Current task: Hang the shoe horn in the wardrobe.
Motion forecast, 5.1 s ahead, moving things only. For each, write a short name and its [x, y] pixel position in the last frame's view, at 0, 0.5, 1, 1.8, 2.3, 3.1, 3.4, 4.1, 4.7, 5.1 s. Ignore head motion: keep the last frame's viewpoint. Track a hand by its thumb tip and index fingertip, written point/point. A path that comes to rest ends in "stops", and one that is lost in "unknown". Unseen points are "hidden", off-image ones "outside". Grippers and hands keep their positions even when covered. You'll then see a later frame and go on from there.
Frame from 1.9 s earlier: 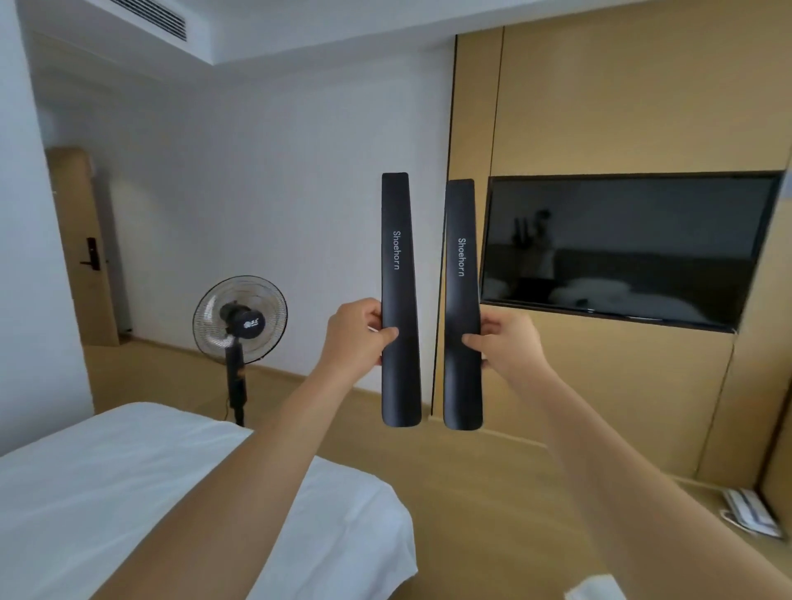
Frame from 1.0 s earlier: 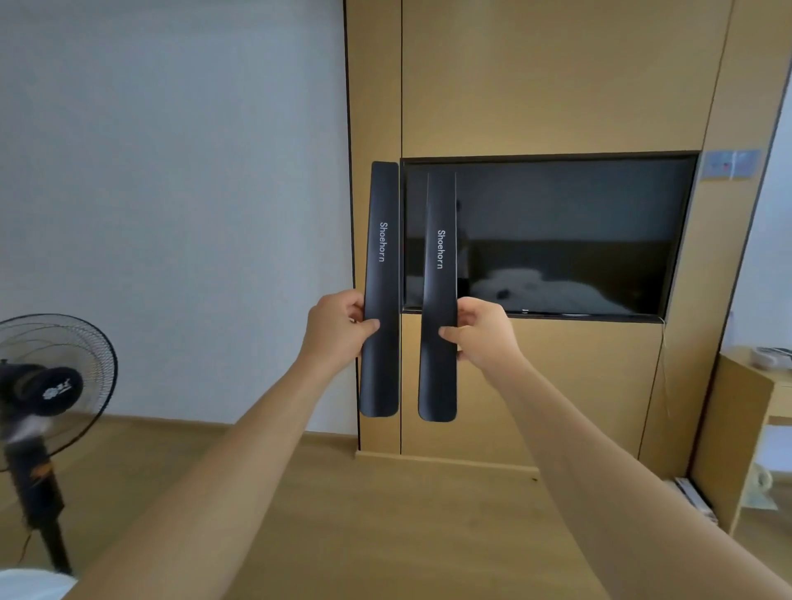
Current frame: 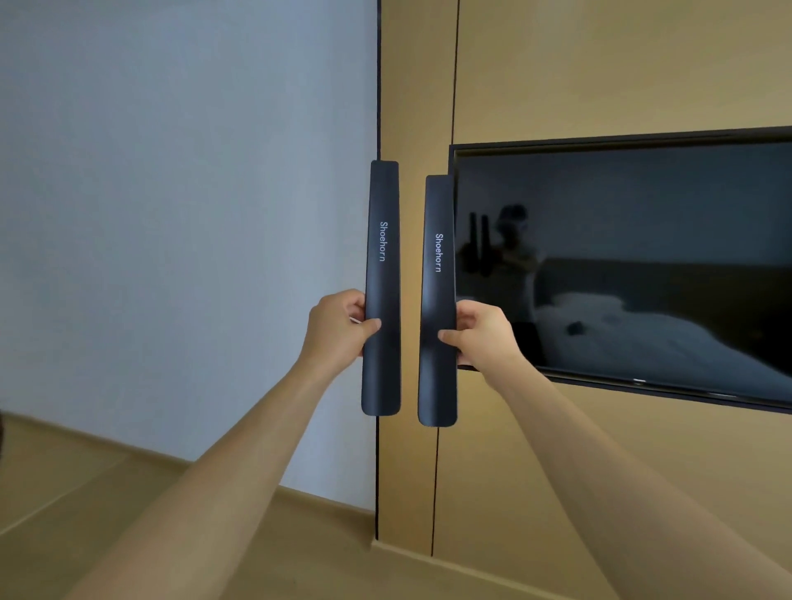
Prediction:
black shoehorn: [382, 288] [302, 280] [212, 264] [97, 266] [58, 263] outside outside outside outside outside
black shoehorn: [438, 301] [338, 282] [245, 269] [128, 269] [83, 266] outside outside outside outside outside
left hand: [377, 321]/[377, 314] [296, 304]/[298, 300] [213, 283]/[209, 278] [98, 280]/[96, 275] [61, 276]/[58, 272] outside outside outside outside outside
right hand: [440, 334]/[438, 314] [341, 307]/[339, 298] [251, 289]/[248, 282] [132, 283]/[130, 277] [89, 278]/[85, 271] outside outside outside outside outside

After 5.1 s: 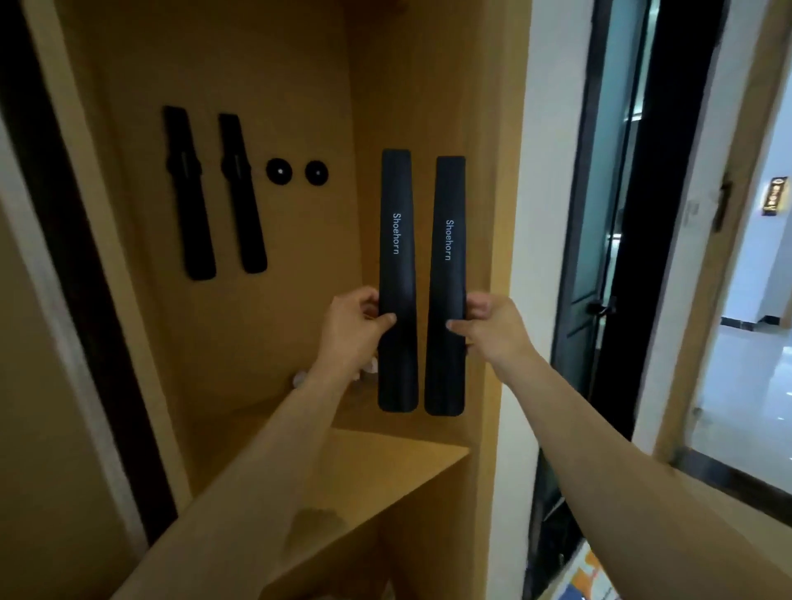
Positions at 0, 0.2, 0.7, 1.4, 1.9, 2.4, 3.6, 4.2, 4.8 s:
black shoehorn: [397, 281] [367, 263] [310, 238] [288, 217] [283, 202] [276, 196] stops
black shoehorn: [447, 286] [417, 261] [355, 241] [329, 226] [329, 222] [324, 216] [318, 196] stops
left hand: [393, 316]/[395, 306] [371, 295]/[369, 286] [317, 264]/[315, 258] [289, 232]/[290, 233] [277, 214]/[281, 219] [275, 218]/[276, 220] [271, 213]/[273, 219] stops
right hand: [446, 323]/[444, 305] [421, 295]/[417, 281] [358, 262]/[357, 252] [334, 244]/[330, 238] [335, 238]/[331, 230] [329, 233]/[328, 224] [324, 214]/[328, 208] stops

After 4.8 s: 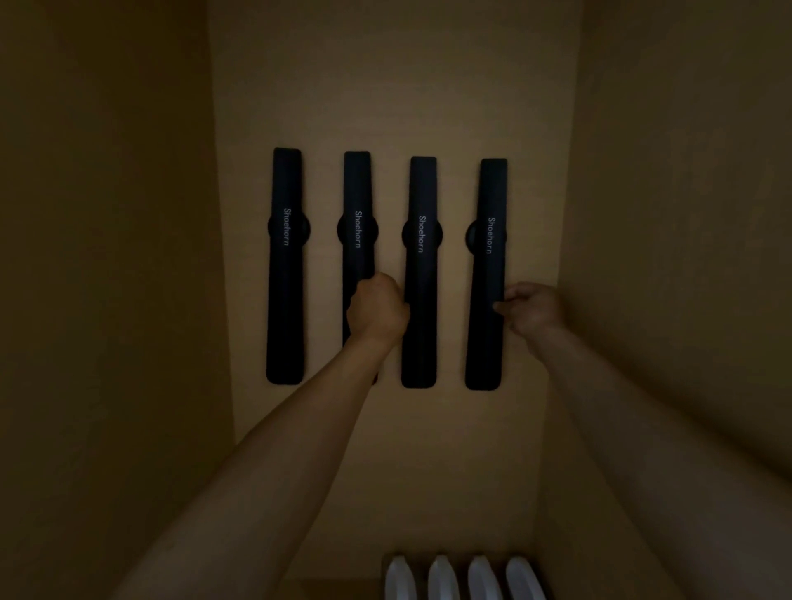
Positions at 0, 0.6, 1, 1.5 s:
left hand: [398, 302]/[397, 307] [331, 282]/[320, 280] [282, 278]/[264, 282] [268, 289]/[277, 290]

